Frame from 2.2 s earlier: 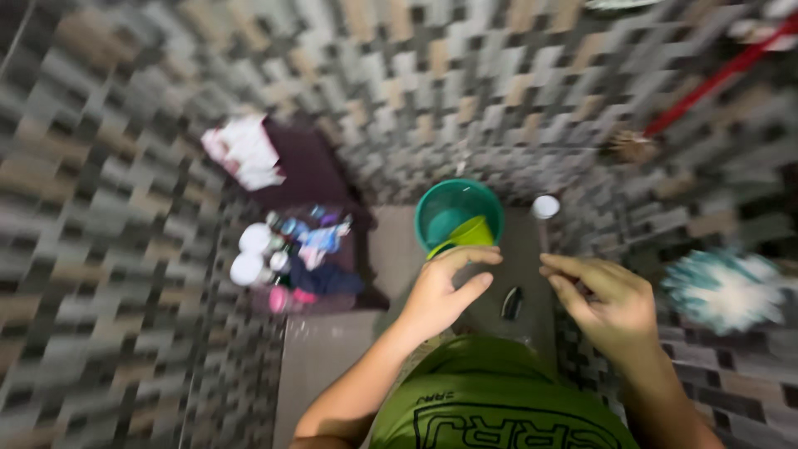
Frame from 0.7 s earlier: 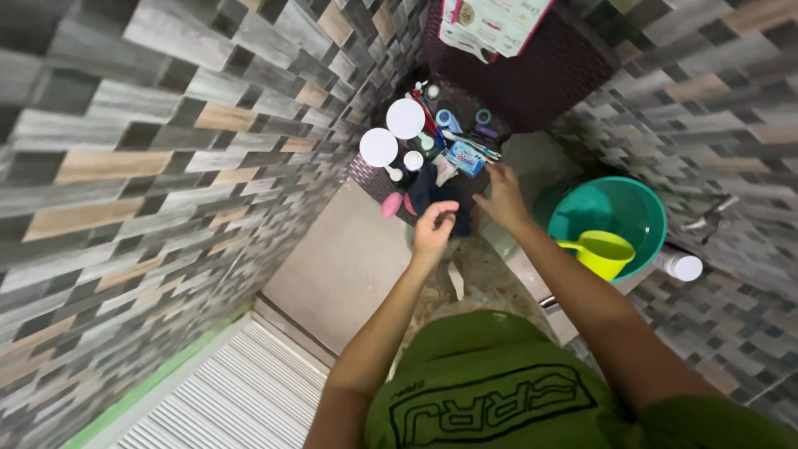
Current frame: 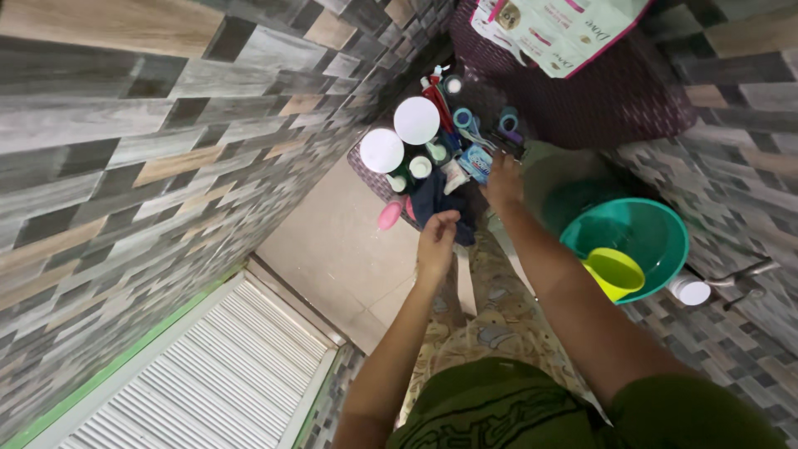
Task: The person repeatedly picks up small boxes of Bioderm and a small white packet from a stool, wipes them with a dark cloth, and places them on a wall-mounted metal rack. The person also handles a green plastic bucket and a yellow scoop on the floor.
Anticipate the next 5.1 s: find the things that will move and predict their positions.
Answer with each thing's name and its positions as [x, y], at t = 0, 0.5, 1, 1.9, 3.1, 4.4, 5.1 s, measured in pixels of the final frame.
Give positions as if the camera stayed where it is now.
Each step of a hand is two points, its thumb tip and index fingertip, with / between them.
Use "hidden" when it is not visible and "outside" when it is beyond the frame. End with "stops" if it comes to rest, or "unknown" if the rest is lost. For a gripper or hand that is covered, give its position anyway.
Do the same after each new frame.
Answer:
blue Bioderm soap box: [475, 163] [475, 165] [488, 182] [388, 231] [397, 276] [386, 351] [386, 370]
dark navy cloth: [439, 202] [439, 202] [439, 202] [438, 207] [461, 265] [401, 375] [399, 397]
left hand: [452, 222]/[456, 213] [449, 226]/[453, 218] [441, 226]/[444, 210] [381, 242]/[363, 201] [389, 312]/[374, 234] [381, 376]/[373, 317] [381, 389]/[372, 341]
right hand: [481, 187]/[499, 147] [469, 189]/[497, 150] [480, 203]/[504, 177] [441, 189]/[449, 182] [474, 291]/[475, 285] [379, 373]/[373, 378] [382, 385]/[380, 391]

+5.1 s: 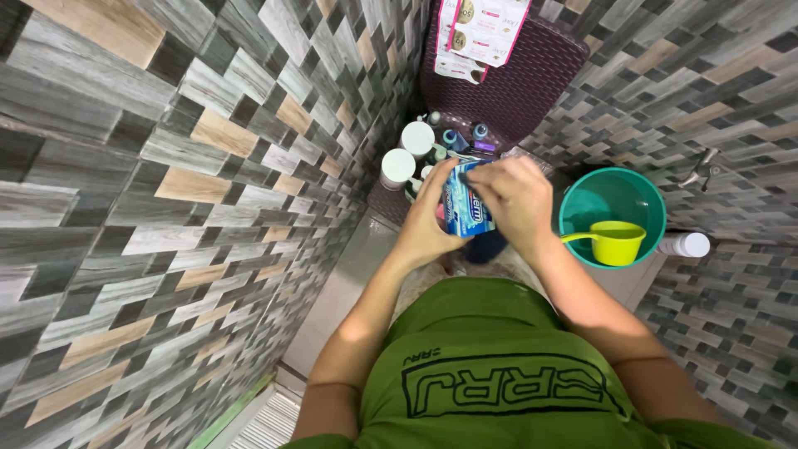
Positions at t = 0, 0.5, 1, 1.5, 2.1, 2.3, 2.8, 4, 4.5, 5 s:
blue Bioderm soap box: [470, 198] [462, 190] [476, 205] [470, 205] [465, 192] [474, 191] [477, 204] [457, 183] stops
dark navy cloth: [486, 243] [481, 244] [478, 195] [489, 247] [483, 250] [489, 245] [500, 243] [485, 229] [528, 181] [484, 227]
left hand: [470, 235]/[455, 160] [473, 226]/[428, 147] [479, 229]/[466, 166] [470, 232]/[460, 168] [480, 227]/[446, 155] [482, 242]/[438, 149] [478, 239]/[457, 161] [457, 203]/[431, 165] [453, 193]/[439, 172] [449, 189]/[433, 167]
right hand: [473, 182]/[474, 174] [481, 211]/[481, 203] [484, 196]/[481, 186] [470, 202]/[468, 196] [476, 222]/[473, 215] [496, 197]/[496, 189] [486, 181]/[487, 174] [503, 201]/[509, 196] [478, 206]/[476, 203] [469, 203]/[468, 197]

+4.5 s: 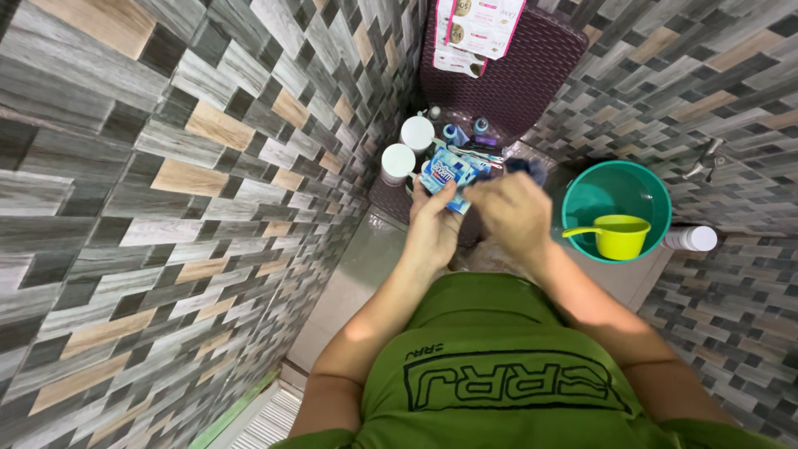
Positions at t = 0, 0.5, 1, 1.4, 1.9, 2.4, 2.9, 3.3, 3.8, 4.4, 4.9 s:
blue Bioderm soap box: [451, 177] [447, 174] [407, 200] [413, 211] [418, 216] [443, 188] [568, 202] [759, 281] outside hidden hidden
dark navy cloth: [524, 171] [480, 219] [463, 208] [461, 200] [458, 199] [457, 192] [457, 192] [457, 192] [457, 192] hidden hidden
left hand: [448, 184]/[434, 164] [444, 180]/[429, 159] [411, 205]/[377, 188] [419, 219]/[385, 195] [426, 223]/[390, 202] [452, 206]/[417, 164] [559, 234]/[557, 159] [734, 317]/[760, 234] outside unknown
right hand: [472, 195]/[469, 193] [464, 193]/[461, 187] [481, 181]/[479, 161] [459, 188]/[463, 180] [446, 203]/[441, 191] [477, 183]/[469, 172] [586, 237]/[598, 206] [751, 344]/outside outside unknown

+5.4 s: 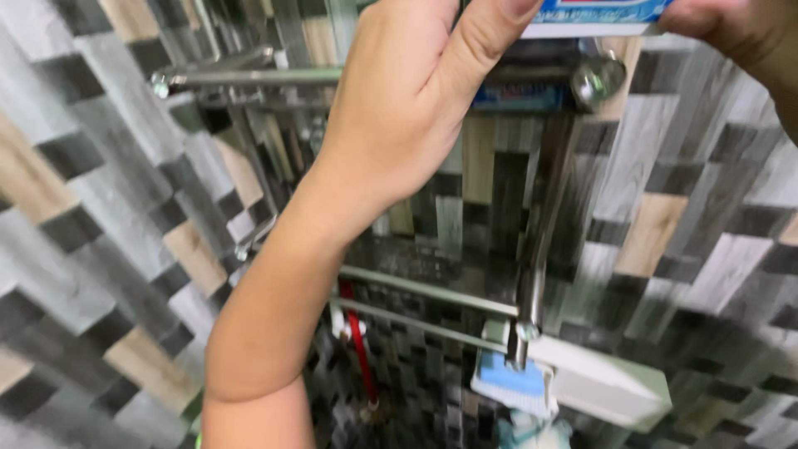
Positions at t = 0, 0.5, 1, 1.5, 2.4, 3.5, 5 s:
blue Bioderm soap box: [596, 12] outside outside outside outside hidden hidden
left hand: [512, 9]/outside outside outside outside [557, 367]/[574, 305] outside outside
right hand: [631, 96]/outside outside [613, 1]/outside [643, 2]/outside [720, 306]/[720, 284] outside outside

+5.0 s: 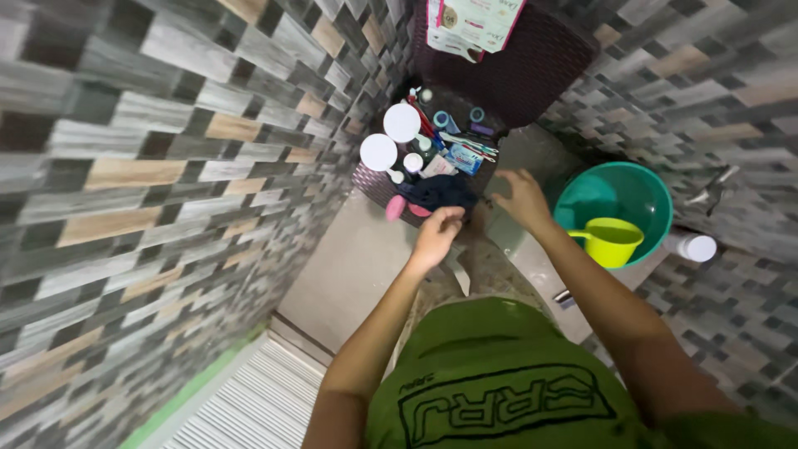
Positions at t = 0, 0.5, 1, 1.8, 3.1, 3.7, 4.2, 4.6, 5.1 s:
blue Bioderm soap box: [464, 157] [464, 157] [462, 158] [478, 174] [398, 218] [414, 210] [427, 199] [435, 194] [433, 185]
dark navy cloth: [438, 192] [438, 192] [438, 192] [438, 192] [443, 192] [464, 197] [481, 181] [430, 210] [452, 178]
left hand: [460, 221]/[461, 211] [465, 203]/[464, 193] [459, 207]/[458, 201] [454, 206]/[454, 199] [400, 229]/[362, 215] [410, 224]/[393, 188] [434, 247]/[403, 162] [438, 240]/[404, 153] [443, 226]/[397, 145]
right hand: [494, 196]/[498, 173] [475, 176]/[483, 145] [470, 179]/[474, 146] [480, 192]/[494, 165] [423, 213]/[419, 205] [479, 195]/[477, 184] [500, 191]/[489, 180] [439, 238]/[432, 230] [449, 218]/[451, 204]

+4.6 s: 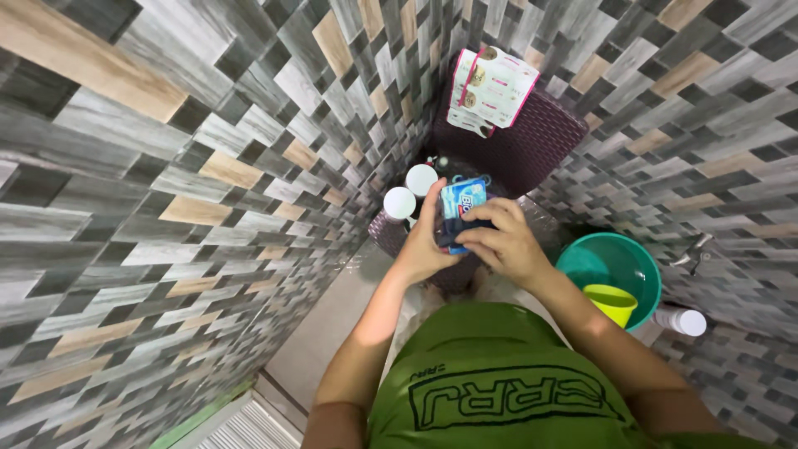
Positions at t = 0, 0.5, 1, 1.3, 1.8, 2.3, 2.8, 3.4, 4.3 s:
dark navy cloth: [456, 229] [477, 201] [494, 235] [475, 211] [507, 232] [488, 235] [485, 216] [504, 221] [476, 198]
left hand: [462, 255]/[441, 179] [470, 239]/[439, 168] [480, 239]/[449, 168] [476, 238]/[443, 166] [488, 244]/[450, 169] [483, 239]/[419, 167] [486, 246]/[446, 177] [494, 258]/[438, 174] [480, 262]/[452, 179]
right hand: [467, 245]/[463, 235] [479, 224]/[482, 210] [483, 206]/[482, 194] [479, 228]/[479, 219] [495, 208]/[496, 194] [493, 246]/[484, 234] [489, 222]/[478, 210] [504, 205]/[501, 193] [486, 218]/[474, 204]

